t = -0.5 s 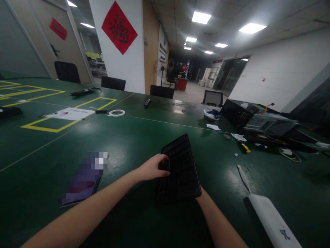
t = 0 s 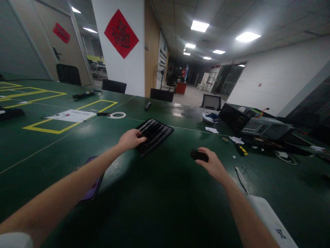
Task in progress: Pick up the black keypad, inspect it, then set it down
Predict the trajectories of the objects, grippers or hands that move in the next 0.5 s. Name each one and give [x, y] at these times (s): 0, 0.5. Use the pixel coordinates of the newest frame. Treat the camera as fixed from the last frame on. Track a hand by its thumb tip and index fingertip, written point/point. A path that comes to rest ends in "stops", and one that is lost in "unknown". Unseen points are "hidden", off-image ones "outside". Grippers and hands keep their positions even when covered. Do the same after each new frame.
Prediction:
black keypad: [154, 136] [126, 134]
small black mouse-like device: [199, 156] [216, 160]
left hand: [145, 140]/[141, 140] [125, 131]/[119, 134]
right hand: [198, 161]/[198, 151] [214, 162]/[216, 157]

